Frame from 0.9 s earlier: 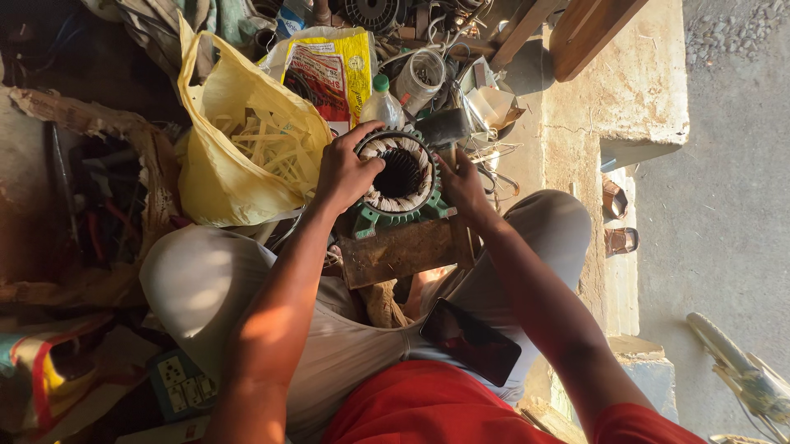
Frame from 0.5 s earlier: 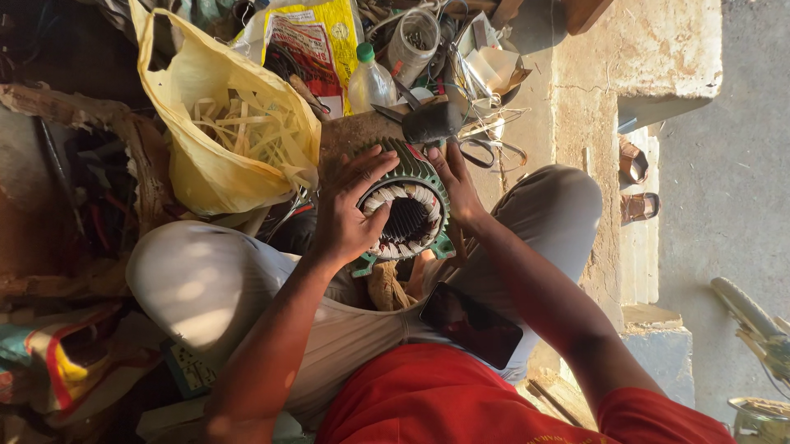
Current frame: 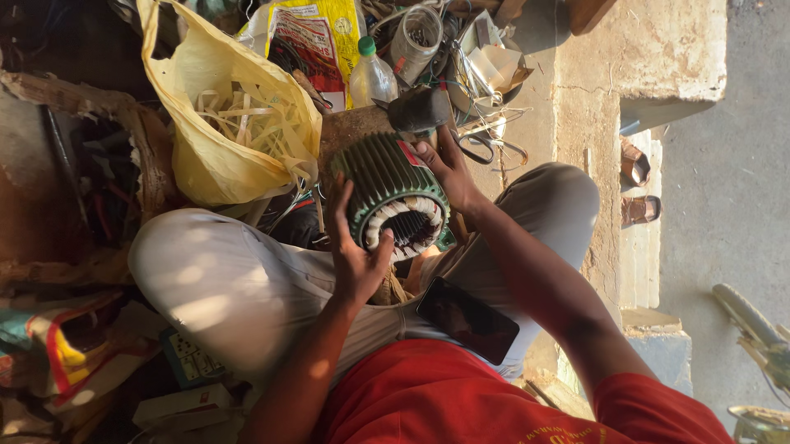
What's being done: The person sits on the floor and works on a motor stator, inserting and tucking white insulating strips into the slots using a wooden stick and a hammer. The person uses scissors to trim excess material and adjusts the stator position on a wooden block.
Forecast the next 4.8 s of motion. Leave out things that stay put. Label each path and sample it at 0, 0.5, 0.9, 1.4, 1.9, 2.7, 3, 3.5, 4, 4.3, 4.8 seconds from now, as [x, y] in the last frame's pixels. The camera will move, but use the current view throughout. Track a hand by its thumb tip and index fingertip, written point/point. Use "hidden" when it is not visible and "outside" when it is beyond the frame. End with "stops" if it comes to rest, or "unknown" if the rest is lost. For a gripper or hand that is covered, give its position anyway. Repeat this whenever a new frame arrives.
green ribbed motor stator: [390, 197] [396, 187] [390, 173] [386, 160] [386, 163] [385, 173] [374, 194] [381, 193] [382, 191] [377, 188] [393, 180]
black mallet with wooden handle: [422, 120] [426, 117] [420, 106] [448, 105] [436, 86] [452, 88] [470, 87] [731, 108] hidden hidden hidden
black-handled scissors: [467, 143] [479, 141] [483, 137] [450, 165] [448, 167] [452, 163] [454, 161] [677, 134] hidden hidden hidden
left hand: [388, 229]/[350, 185] [403, 228]/[379, 201] [415, 211]/[392, 173] [377, 211]/[371, 147] [368, 227]/[382, 205] [389, 200]/[368, 181] [351, 208]/[347, 187] [394, 231]/[363, 211] [274, 223]/[291, 193] [304, 208]/[306, 171] [306, 189]/[324, 169]
right hand: [423, 147]/[440, 115] [420, 146]/[432, 118] [425, 123]/[435, 107] [449, 120]/[462, 119] [440, 107]/[452, 94] [437, 119]/[461, 104] [453, 111]/[474, 106] [753, 59]/[782, 49] [546, 212]/[565, 215] [546, 212]/[564, 215] [572, 200]/[594, 202]

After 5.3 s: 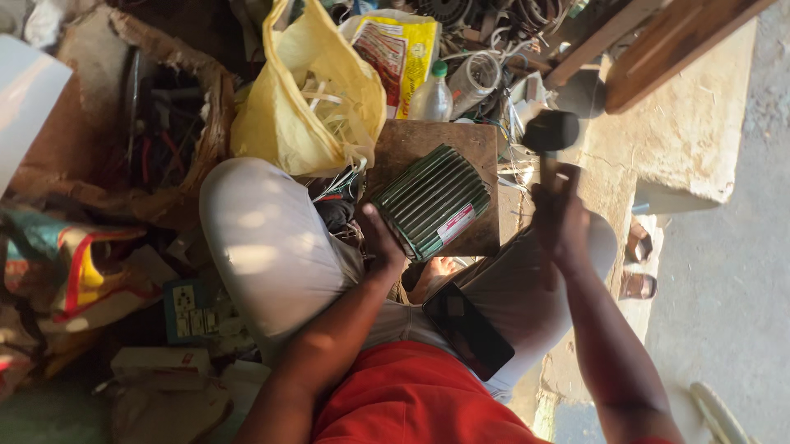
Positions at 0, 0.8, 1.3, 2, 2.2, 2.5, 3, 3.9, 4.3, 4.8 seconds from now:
green ribbed motor stator: [432, 202] [452, 200] [467, 169] [474, 163] [475, 162] [479, 158] [471, 153] [493, 167] [494, 157] [494, 130]
black mallet with wooden handle: [549, 160] [513, 120] [540, 199] [520, 204] [526, 209] [616, 212] hidden hidden hidden hidden
black smartphone: [469, 331] [469, 331] [469, 331] hidden hidden hidden hidden hidden [401, 294] [422, 241]
left hand: [369, 204]/[377, 190] [420, 208]/[472, 187] [485, 155]/[507, 128] [486, 148]/[509, 121] [482, 145]/[507, 120] [483, 143]/[508, 116] [482, 143]/[505, 111] [495, 151]/[514, 117] [488, 147]/[508, 115] [491, 123]/[509, 89]
right hand: [535, 189]/[557, 170] [505, 152]/[518, 134] [546, 231]/[552, 210] [523, 246]/[524, 214] [525, 243]/[539, 219] [599, 249]/[643, 237] [537, 296]/[541, 299] [387, 273]/[382, 267] [407, 293]/[395, 280] [459, 222]/[476, 193]

